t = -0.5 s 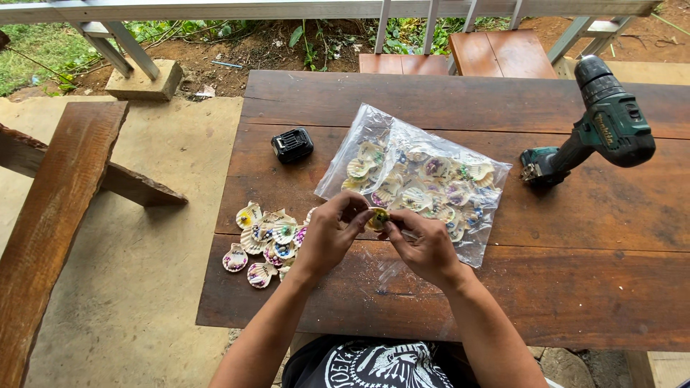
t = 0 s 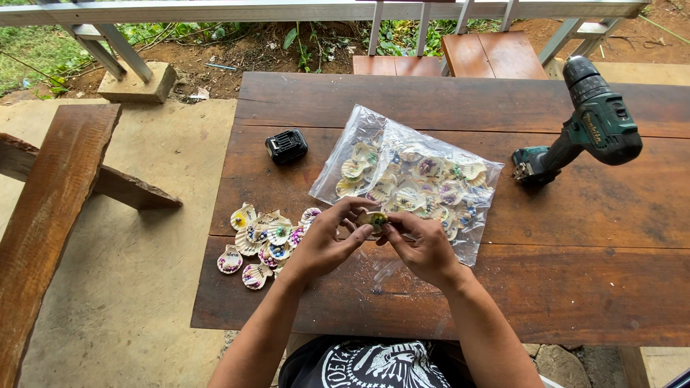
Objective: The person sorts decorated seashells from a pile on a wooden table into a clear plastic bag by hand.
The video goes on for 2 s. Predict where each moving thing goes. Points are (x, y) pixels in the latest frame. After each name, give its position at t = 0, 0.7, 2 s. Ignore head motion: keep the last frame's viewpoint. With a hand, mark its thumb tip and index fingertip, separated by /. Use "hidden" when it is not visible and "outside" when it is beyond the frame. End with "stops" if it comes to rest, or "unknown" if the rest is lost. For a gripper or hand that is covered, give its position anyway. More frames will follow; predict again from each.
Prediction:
seashell with yellow and green decoration: (374, 223) (330, 159) hidden
clear plastic bag of seashells: (408, 183) (408, 183) (422, 183)
left hand: (369, 229)/(377, 205) (332, 161)/(330, 157) (368, 113)/(368, 120)
right hand: (383, 231)/(374, 220) (427, 244)/(417, 222) (457, 202)/(467, 192)

